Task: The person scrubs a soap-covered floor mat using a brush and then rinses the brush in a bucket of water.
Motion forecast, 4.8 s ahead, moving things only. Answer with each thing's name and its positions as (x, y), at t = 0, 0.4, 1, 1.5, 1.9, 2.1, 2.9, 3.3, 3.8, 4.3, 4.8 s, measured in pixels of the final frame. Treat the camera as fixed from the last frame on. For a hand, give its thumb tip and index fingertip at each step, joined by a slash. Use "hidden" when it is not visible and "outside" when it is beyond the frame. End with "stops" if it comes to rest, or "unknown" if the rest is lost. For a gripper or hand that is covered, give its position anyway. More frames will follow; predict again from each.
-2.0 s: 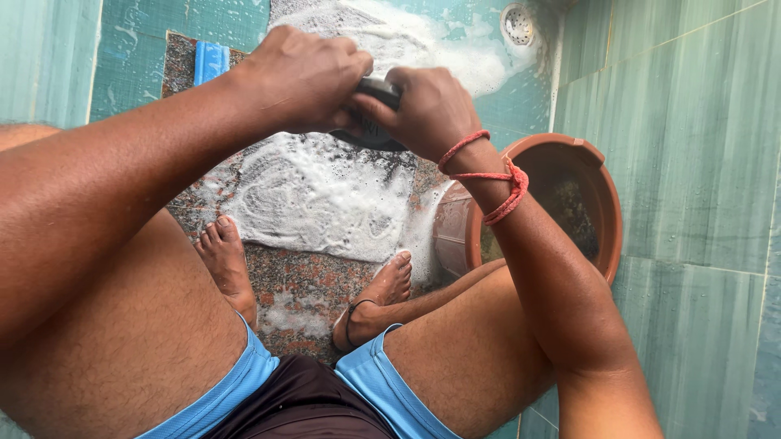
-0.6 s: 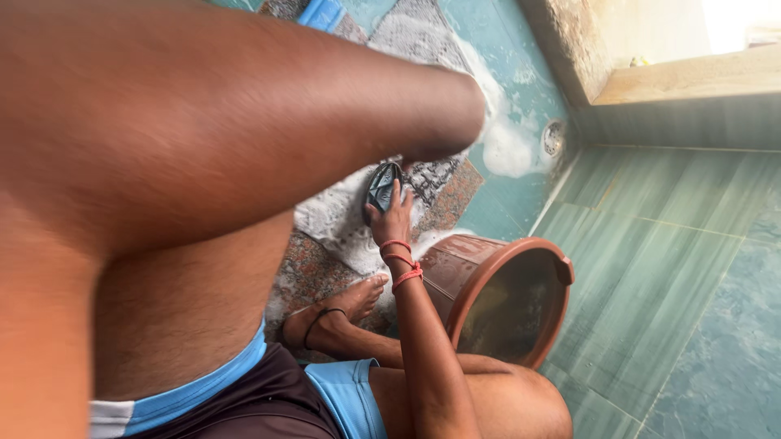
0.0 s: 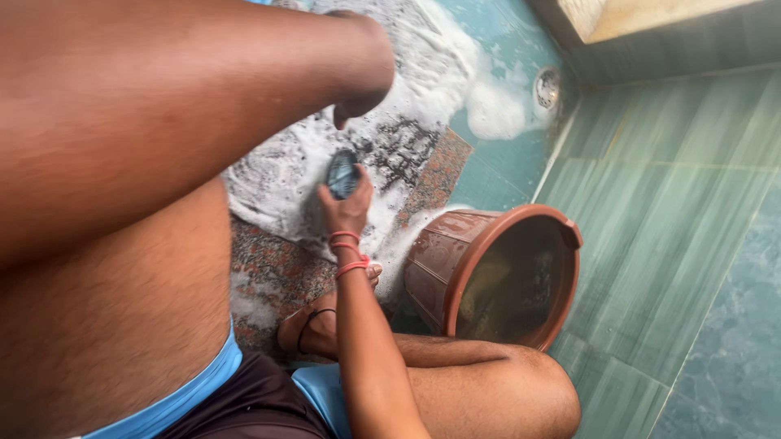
dark oval scrub brush: (343, 174) (344, 174) (397, 207) (387, 208) (266, 173) (390, 210) (393, 227) (284, 190) (280, 181) (394, 227) (369, 205)
left hand: (335, 132)/(352, 96) (340, 125)/(343, 81) (350, 117)/(356, 72) (351, 114)/(360, 69) (364, 115)/(367, 74) (345, 107)/(344, 71) (351, 114)/(347, 78) (356, 120)/(353, 84) (343, 120)/(339, 84) (326, 114)/(321, 78) (323, 111)/(316, 75)
right hand: (324, 188)/(362, 167) (333, 188)/(359, 165) (369, 206)/(398, 201) (363, 207)/(398, 203) (262, 202)/(290, 167) (365, 208)/(396, 210) (370, 218)/(402, 226) (266, 209)/(303, 184) (272, 204)/(306, 174) (367, 220)/(398, 225) (343, 208)/(372, 201)

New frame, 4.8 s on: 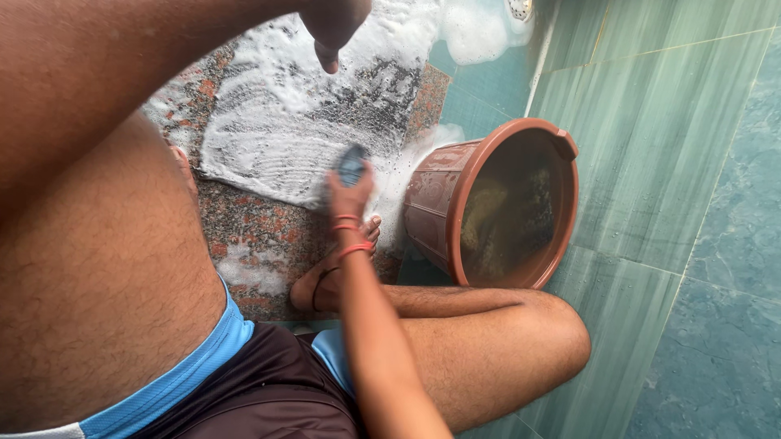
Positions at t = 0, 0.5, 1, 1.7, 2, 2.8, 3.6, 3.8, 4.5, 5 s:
dark oval scrub brush: (351, 166) (221, 167) (281, 156) (236, 145) (375, 152) (367, 142) (214, 140) (245, 124) (320, 121) (342, 132)
left hand: (271, 72)/(253, 31) (272, 69)/(254, 28) (276, 67)/(255, 26) (274, 63)/(250, 22) (263, 59)/(229, 15) (249, 51)/(209, 6) (230, 44)/outside (219, 64)/(202, 9) (179, 75)/(169, 18) (219, 118)/(205, 108)
right hand: (325, 174)/(355, 161) (232, 196)/(250, 149) (272, 176)/(306, 149) (242, 171)/(264, 130) (346, 154)/(382, 149) (341, 143)/(373, 142) (224, 166)/(246, 122) (244, 151)/(265, 109) (296, 137)/(334, 110) (315, 140)/(361, 129)

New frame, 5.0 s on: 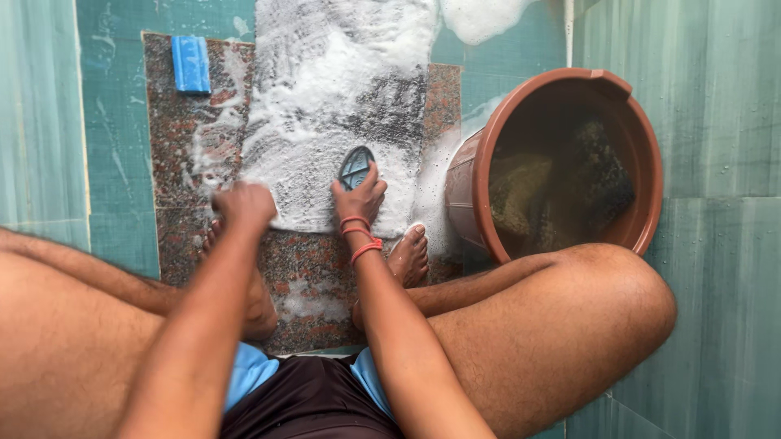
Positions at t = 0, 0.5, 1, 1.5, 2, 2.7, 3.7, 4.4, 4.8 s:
dark oval scrub brush: (355, 168) (288, 173) (410, 91) (374, 97) (321, 128) (356, 96) (293, 112) (304, 89) (306, 78)
left hand: (254, 191)/(244, 188) (272, 199)/(254, 143) (270, 170)/(261, 123) (269, 174)/(259, 130) (274, 170)/(260, 130) (267, 170)/(260, 127) (265, 179)/(255, 138) (265, 181)/(260, 135) (267, 180)/(262, 138)
right hand: (334, 184)/(371, 160) (290, 202)/(292, 157) (392, 107)/(410, 75) (359, 104)/(366, 90) (321, 133)/(335, 111) (344, 107)/(361, 88) (301, 119)/(296, 97) (304, 107)/(295, 81) (307, 97)/(301, 67)

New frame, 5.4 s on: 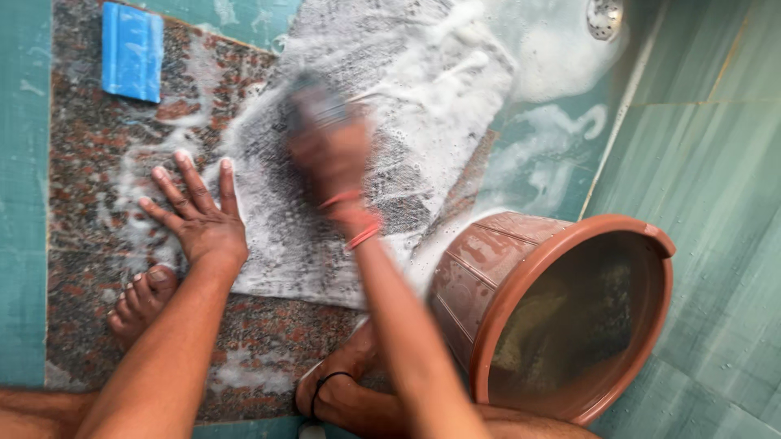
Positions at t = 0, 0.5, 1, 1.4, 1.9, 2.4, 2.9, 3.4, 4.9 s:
dark oval scrub brush: (317, 105) (449, 122) (349, 253) (385, 271) (378, 278) (363, 291) (369, 293) (382, 269) (384, 278)
soapy grey floor mat: (372, 144) (372, 144) (372, 144) (385, 151) (383, 146) (365, 170) (343, 191) (335, 186) (338, 180)
left hand: (218, 220)/(221, 160) (224, 221)/(222, 160) (223, 246)/(229, 193) (312, 292)/(316, 286) (325, 279)/(321, 274) (290, 331)/(293, 318) (315, 300)/(335, 263) (318, 290)/(327, 250) (326, 328)/(325, 319)
right hand: (306, 126)/(311, 101) (420, 131)/(452, 107) (322, 269)/(356, 244) (354, 284)/(395, 263) (347, 297)/(390, 268) (345, 314)/(378, 280) (352, 312)/(378, 273) (360, 272)/(375, 246) (356, 289)/(398, 259)

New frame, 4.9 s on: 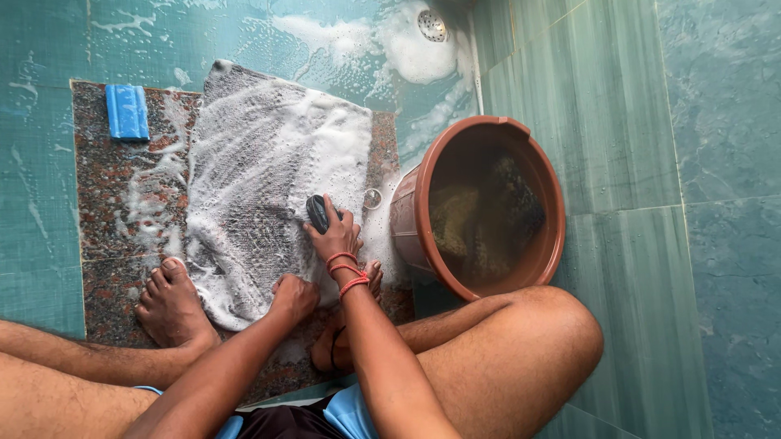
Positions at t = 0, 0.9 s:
dark oval scrub brush: (320, 213) (343, 133)
left hand: (303, 300)/(301, 296) (285, 306)/(285, 307)
right hand: (303, 229)/(324, 196) (329, 148)/(341, 115)

